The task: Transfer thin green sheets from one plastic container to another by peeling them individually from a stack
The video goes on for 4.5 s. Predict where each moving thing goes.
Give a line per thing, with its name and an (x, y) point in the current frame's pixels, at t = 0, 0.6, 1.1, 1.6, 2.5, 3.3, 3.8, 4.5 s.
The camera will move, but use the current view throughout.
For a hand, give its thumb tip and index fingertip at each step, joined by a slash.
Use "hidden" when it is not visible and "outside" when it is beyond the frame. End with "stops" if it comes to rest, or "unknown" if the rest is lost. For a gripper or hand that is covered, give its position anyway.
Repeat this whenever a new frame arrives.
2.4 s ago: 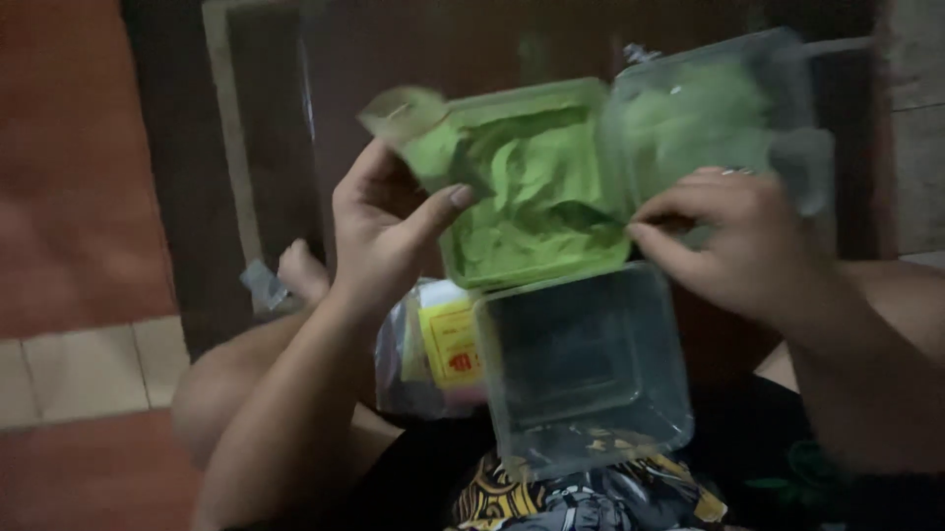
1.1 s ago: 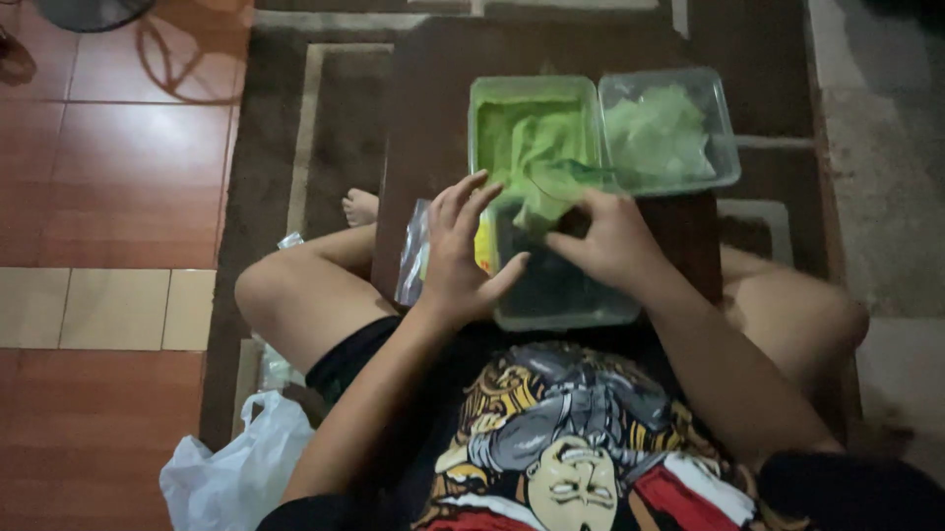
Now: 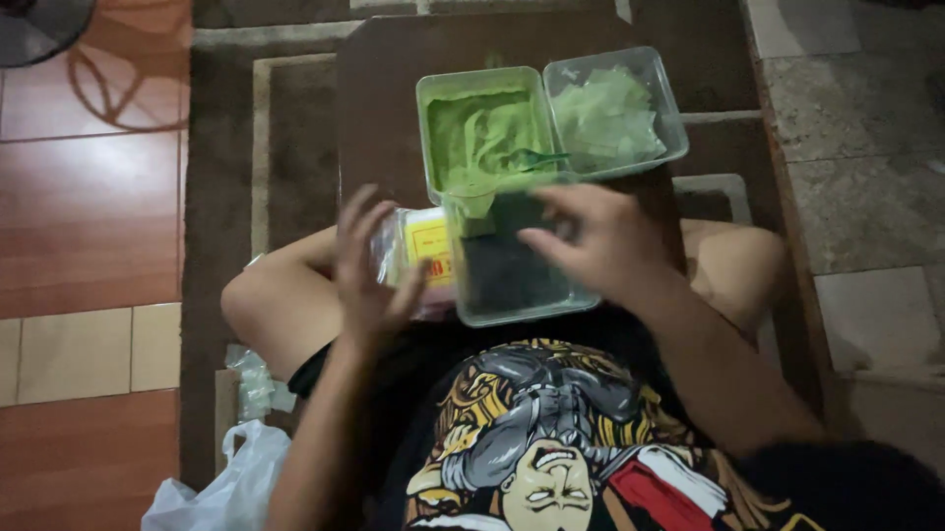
small clear zip bag with green powder: (472, 204) (472, 204) (472, 204) (472, 204) (472, 204) (484, 187) stops
small clear zip bag with green powder: hidden hidden hidden hidden (597, 146) (739, 108) (732, 128) (597, 228)
right hand: (538, 236)/(544, 200) (745, 327)/(751, 296) (763, 273)/(802, 250) (750, 251)/(767, 266) (607, 159)/(604, 147) (787, 130)/(783, 127) (797, 148)/(783, 146) (601, 258)/(599, 220)

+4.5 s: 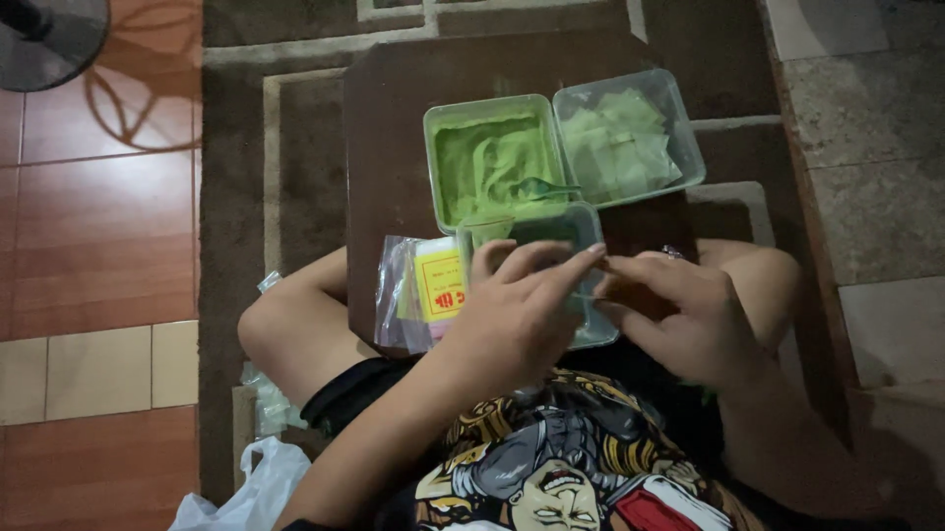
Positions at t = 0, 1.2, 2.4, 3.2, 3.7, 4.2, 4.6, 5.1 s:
small clear zip bag with green powder: (602, 268) (543, 278) (538, 297) (558, 329) (510, 330) (507, 314) (524, 321) (527, 328)
left hand: (580, 323)/(595, 246) (544, 283)/(528, 266) (572, 324)/(528, 240) (597, 352)/(577, 307) (551, 354)/(528, 283) (538, 327)/(522, 279) (555, 324)/(542, 279) (562, 337)/(551, 298)
right hand: (607, 297)/(604, 259) (560, 337)/(560, 298) (556, 340)/(551, 272) (542, 349)/(557, 271) (546, 351)/(559, 276) (565, 348)/(572, 310) (544, 336)/(544, 340) (551, 345)/(550, 346)

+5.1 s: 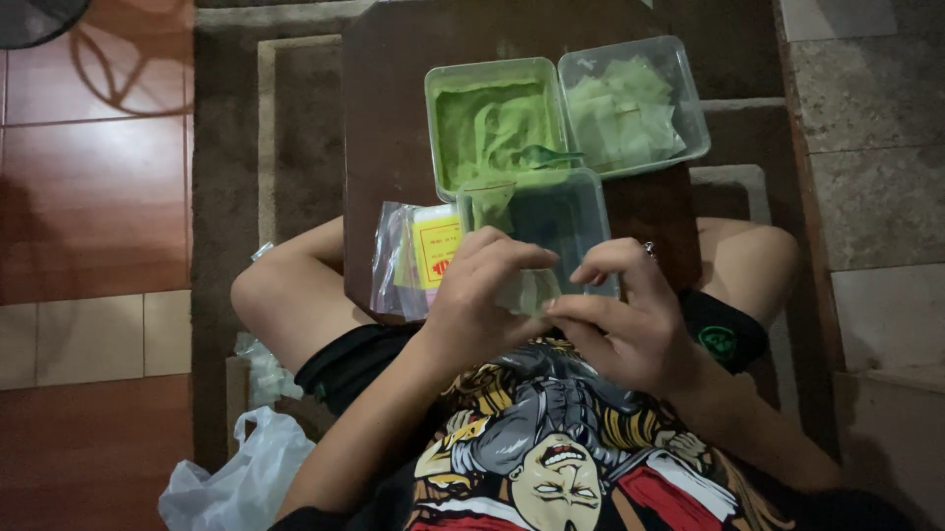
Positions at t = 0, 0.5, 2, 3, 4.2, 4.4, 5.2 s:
green plastic spoon: (548, 155) (548, 155) (548, 155) (545, 151) (534, 122) (547, 134) (538, 135)
small clear zip bag with green powder: (529, 292) (509, 290) (426, 90) (404, 77) stops
left hand: (564, 302)/(555, 262) (549, 307)/(531, 263) (461, 110)/(438, 75) (437, 94)/(420, 45) stops
right hand: (553, 309)/(552, 310) (589, 313)/(594, 309) (652, 214)/(663, 192) (588, 140)/(601, 154) (558, 119)/(558, 106) (595, 118)/(598, 111) (581, 131)/(581, 116)

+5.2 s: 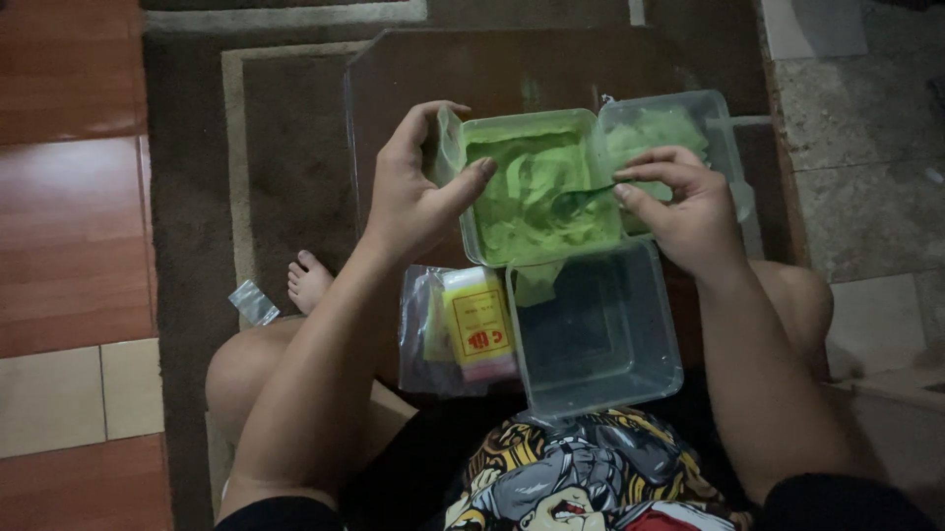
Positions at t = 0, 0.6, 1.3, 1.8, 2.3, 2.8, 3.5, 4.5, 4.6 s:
green plastic spoon: (583, 196) (597, 180) (582, 162) (563, 171) (558, 188) (544, 198) (584, 184) (541, 181) (521, 216)
small clear zip bag with green powder: (447, 143) (491, 174) (524, 184) (530, 190) (527, 185) (531, 187) (476, 155) (473, 146) (471, 140)
left hand: (486, 163)/(461, 110) (527, 203)/(510, 144) (551, 207)/(529, 150) (557, 214)/(539, 149) (554, 203)/(548, 143) (561, 211)/(549, 149) (524, 175)/(503, 105) (505, 169)/(483, 98) (504, 165)/(478, 92)
right hand: (623, 187)/(623, 170) (632, 180)/(636, 163) (643, 137)/(642, 138) (617, 145)/(623, 142) (584, 184)/(592, 187) (569, 188)/(570, 181) (643, 166)/(651, 172) (577, 155)/(586, 145) (554, 177)/(562, 164)

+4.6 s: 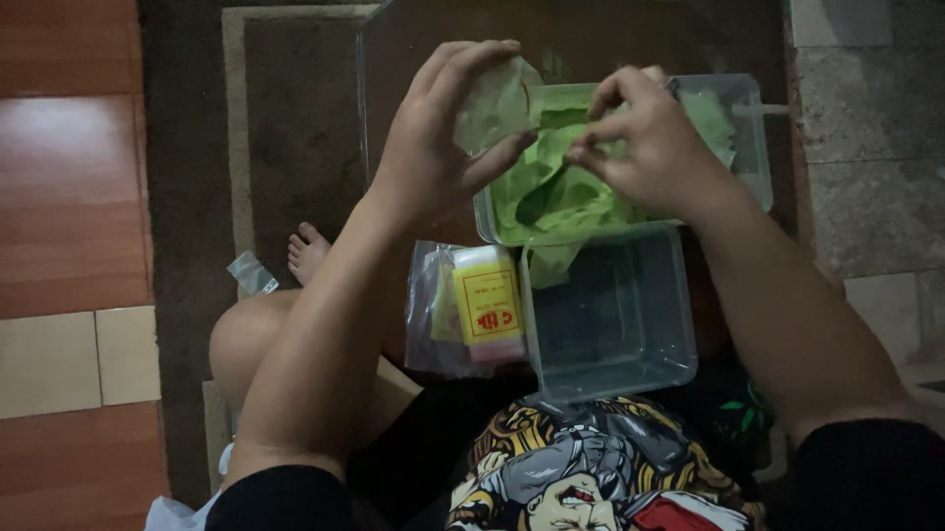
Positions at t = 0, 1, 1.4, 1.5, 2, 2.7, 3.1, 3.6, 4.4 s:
green plastic spoon: (545, 190) (592, 116) (574, 158) (579, 142) (589, 178) (612, 163) (605, 144) (538, 125) (604, 107)
small clear zip bag with green powder: (498, 105) (479, 105) (484, 110) (483, 111) (489, 106) (484, 104) (479, 100) (468, 91) (465, 87)
left hand: (531, 134)/(510, 51) (514, 130)/(492, 47) (518, 139)/(500, 54) (519, 141)/(501, 57) (524, 139)/(504, 54) (516, 130)/(503, 50) (514, 129)/(495, 48) (503, 118)/(480, 34) (498, 113)/(474, 30)
right hand: (574, 153)/(583, 140) (634, 95)/(642, 101) (603, 134)/(613, 130) (605, 122)/(616, 120) (609, 159)/(622, 150) (636, 148)/(645, 137) (627, 118)/(638, 107) (566, 103)/(578, 98) (625, 89)/(642, 85)

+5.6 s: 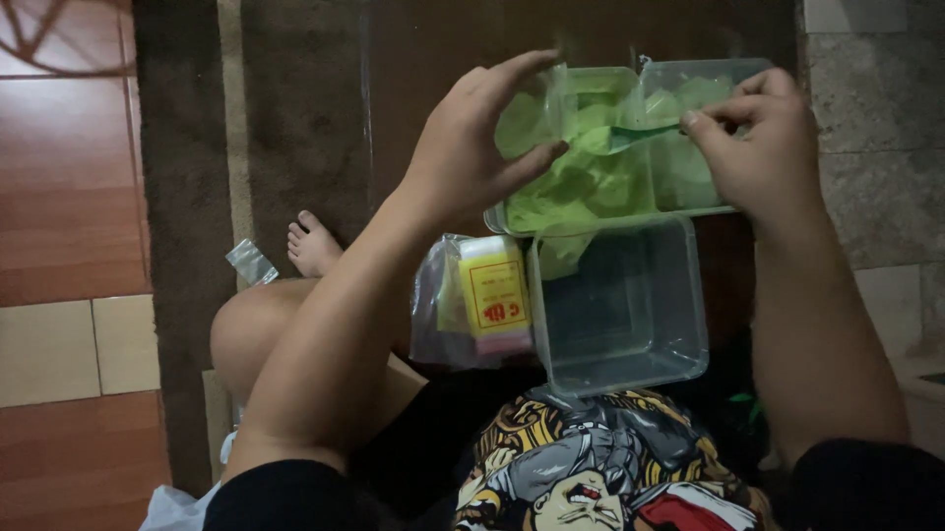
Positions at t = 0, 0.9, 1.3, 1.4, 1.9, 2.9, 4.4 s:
green plastic spoon: (638, 134) (635, 116) (608, 120) (600, 128) (667, 95) (647, 103) (633, 122)
small clear zip bag with green powder: (532, 114) (551, 138) (548, 135) (547, 132) (534, 118) (543, 122) (553, 138)
left hand: (559, 146)/(555, 60) (566, 170)/(571, 100) (571, 167)/(572, 94) (572, 168)/(573, 94) (569, 146)/(562, 69) (564, 154)/(565, 76) (566, 168)/(575, 97)
right hand: (687, 115)/(697, 119) (698, 91)/(704, 100) (650, 101)/(663, 101) (637, 115)/(652, 108) (735, 94)/(746, 111) (722, 92)/(723, 111) (706, 113)/(708, 120)

